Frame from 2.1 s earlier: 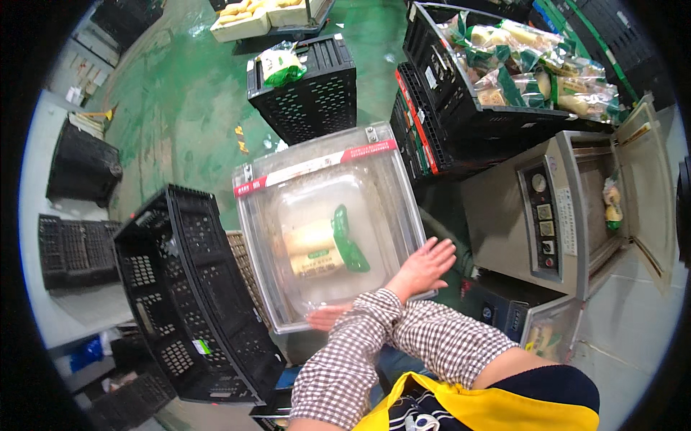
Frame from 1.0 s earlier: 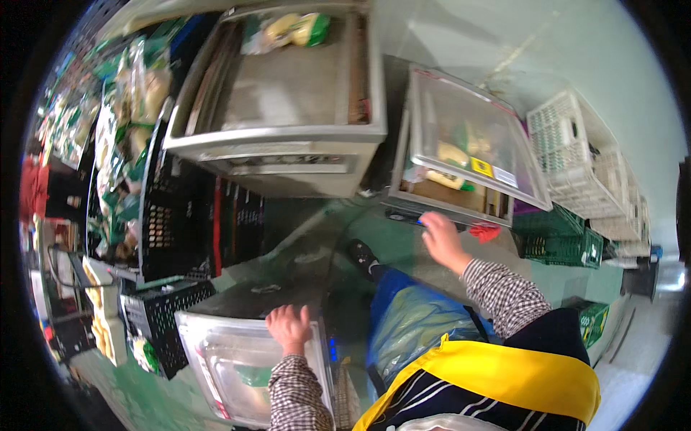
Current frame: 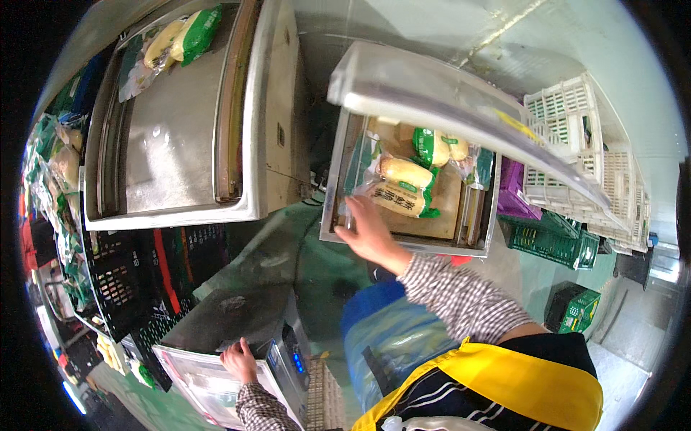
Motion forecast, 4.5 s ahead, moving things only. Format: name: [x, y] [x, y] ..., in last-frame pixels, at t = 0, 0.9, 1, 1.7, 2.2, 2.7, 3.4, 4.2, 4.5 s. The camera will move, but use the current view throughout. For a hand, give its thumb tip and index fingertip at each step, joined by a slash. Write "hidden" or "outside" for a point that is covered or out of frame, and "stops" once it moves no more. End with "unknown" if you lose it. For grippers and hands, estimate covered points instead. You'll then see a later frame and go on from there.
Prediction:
vacuum-sealed lotus root pack: [395, 185] [391, 190] [392, 191] [410, 188] [463, 166] [457, 152] [419, 424] [462, 404] [474, 385]
vacuum-sealed lotus root pack: [446, 149] [446, 149] [446, 149] [446, 149] [445, 142] [439, 130] [392, 379] [486, 377] [491, 364]
left hand: [243, 342]/[239, 345] [244, 346]/[243, 353] [245, 347]/[242, 353] [244, 349]/[236, 350] [230, 347]/[223, 342] [246, 340]/[237, 340] [350, 386]/[347, 373] [490, 371]/[490, 367] [493, 360]/[495, 356]
right hand: [339, 228]/[349, 198] [403, 194]/[402, 161] [404, 195]/[403, 164] [430, 203]/[430, 175] [468, 174]/[463, 162] [487, 171]/[486, 143] [408, 397]/[380, 380] [455, 397]/[447, 395] [467, 380]/[454, 378]

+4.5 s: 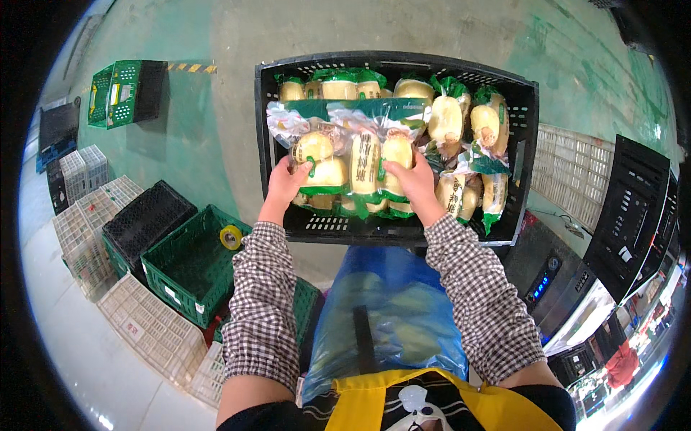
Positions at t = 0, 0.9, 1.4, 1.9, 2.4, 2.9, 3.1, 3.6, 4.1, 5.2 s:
vacuum-sealed lotus root pack: [378, 159] [386, 154] [396, 148] [384, 141] [382, 141] [385, 140] [386, 138] [461, 196] hidden hidden
vacuum-sealed lotus root pack: [315, 156] [319, 148] [327, 143] [318, 141] [319, 140] [322, 142] [319, 136] [432, 214] hidden hidden
left hand: [313, 166]/[302, 156] [343, 158]/[331, 129] [341, 154]/[322, 121] [339, 153]/[319, 123] [337, 156]/[313, 124] [336, 158]/[309, 127] [331, 154]/[303, 123] [476, 209]/[489, 176] [591, 266]/[598, 249] [595, 342]/[603, 343]
right hand: [388, 165]/[402, 150] [397, 156]/[418, 131] [374, 185]/[379, 142] [377, 175]/[362, 145] [371, 148]/[385, 112] [368, 165]/[374, 137] [362, 165]/[367, 137] [485, 267]/[494, 255] [524, 348]/[523, 343] [489, 397]/[488, 393]

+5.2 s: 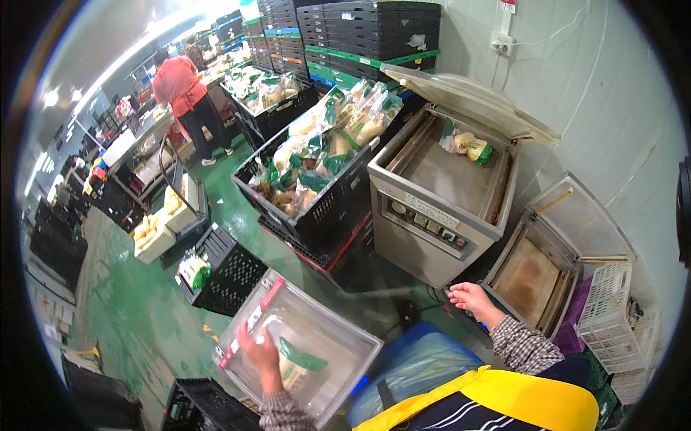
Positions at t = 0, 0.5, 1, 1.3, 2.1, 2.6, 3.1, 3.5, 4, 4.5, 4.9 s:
green and clear lotus root bag: hidden [367, 129] [366, 113] [400, 138] [556, 267] [553, 272] [515, 263] [511, 265] [510, 265] stops
green and clear lotus root bag: hidden [321, 114] [315, 119] [295, 93] [532, 287] [555, 276] [539, 276] stops
left hand: [265, 330]/[246, 322] [337, 164]/[326, 153] [314, 138]/[308, 137] [276, 98]/[278, 103] [521, 280]/[518, 264] [542, 276]/[543, 276] [511, 276]/[514, 278] [504, 280]/[507, 280] [502, 276]/[504, 272] stops
right hand: [454, 289]/[451, 288] [393, 136]/[395, 132] [384, 122]/[381, 118] [422, 133]/[416, 135] [574, 261]/[570, 261] [569, 256]/[564, 257] [527, 244]/[524, 245] [519, 241]/[517, 242] [519, 239]/[521, 236] [519, 244]/[515, 236] [518, 250]/[513, 239]

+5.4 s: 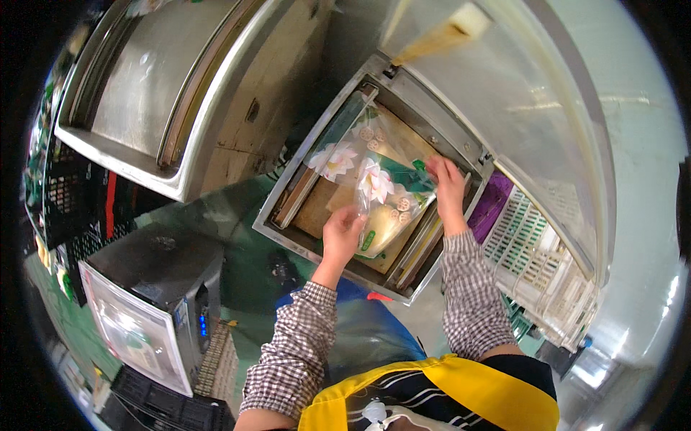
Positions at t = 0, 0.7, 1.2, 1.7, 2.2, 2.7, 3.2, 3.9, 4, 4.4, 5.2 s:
green and clear lotus root bag: [362, 149] [362, 149] [371, 157] [374, 164] stops
green and clear lotus root bag: [391, 205] [380, 237] [383, 241] [347, 231] [375, 241] [389, 246] [389, 246] [389, 247] [392, 246] [400, 188] [400, 188]
clear vacuum sealer lid with yellow sticker: [518, 113] [518, 113] [518, 113] [518, 113] [518, 113] [518, 113] [518, 113] [518, 113] [518, 113] [515, 152] [396, 180]
left hand: [362, 217]/[358, 209] [362, 208]/[365, 207] [392, 163]/[385, 171] [373, 195]/[365, 194] [416, 211]/[412, 207] [416, 214]/[411, 209] [408, 201]/[404, 197] [414, 213]/[409, 204] [419, 215]/[414, 206] [595, 169]/[617, 104] [339, 264]/[338, 247]
right hand: [437, 163]/[432, 155] [414, 258]/[410, 252] [385, 282]/[383, 278] [359, 281]/[357, 277] [367, 277]/[360, 272] [389, 297]/[400, 284] [387, 297]/[398, 286] [380, 294]/[397, 280] [379, 294]/[396, 280] [389, 301]/[402, 286] [266, 206]/[268, 183]

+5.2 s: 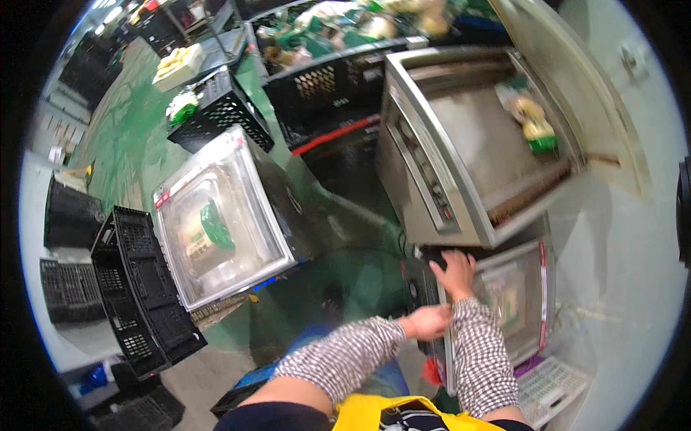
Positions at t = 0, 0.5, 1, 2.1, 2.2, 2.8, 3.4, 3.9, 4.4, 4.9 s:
green and clear lotus root bag: hidden outside outside outside outside [264, 10] outside [258, 364] [266, 361] [267, 358]
clear vacuum sealer lid with yellow sticker: [502, 307] [506, 299] [505, 298] hidden hidden [513, 296] [506, 276] hidden hidden hidden
left hand: [442, 333]/[451, 321] [374, 261]/[377, 252] [317, 50]/[317, 44] outside outside outside unknown
right hand: [435, 263]/[447, 252] [444, 264]/[448, 269] [437, 267]/[441, 271] [434, 267]/[440, 266] [434, 267]/[440, 266] [441, 269]/[446, 272] [448, 252]/[452, 256] [353, 274]/[347, 267] [203, 303]/[208, 288] [225, 233]/[216, 214]

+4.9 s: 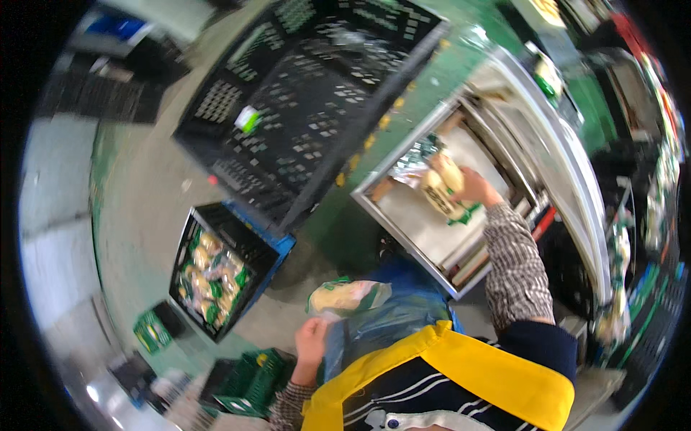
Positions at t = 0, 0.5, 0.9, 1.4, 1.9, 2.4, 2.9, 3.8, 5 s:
vacuum-sealed lotus root pack: [441, 183] [459, 233] [269, 285] [206, 291] [204, 317] [207, 314] [204, 314] [197, 319] hidden
green and clear lotus root bag: [345, 297] [301, 319] [271, 340] [286, 344] [269, 347] [278, 344] [270, 341] [258, 322] [444, 183]
left hand: [324, 321]/[325, 320] [317, 326]/[320, 324] [296, 348]/[297, 345] [309, 357]/[312, 355] [298, 360]/[299, 352] [307, 360]/[306, 353] [298, 351]/[301, 349] [285, 337]/[286, 333] [400, 190]/[403, 189]
right hand: [452, 197]/[463, 170] [479, 236]/[474, 230] [300, 278]/[305, 268] [227, 274]/[229, 260] [227, 299]/[213, 290] [233, 293]/[220, 286] [231, 310]/[223, 308] [304, 287]/[301, 279] [450, 140]/[446, 145]

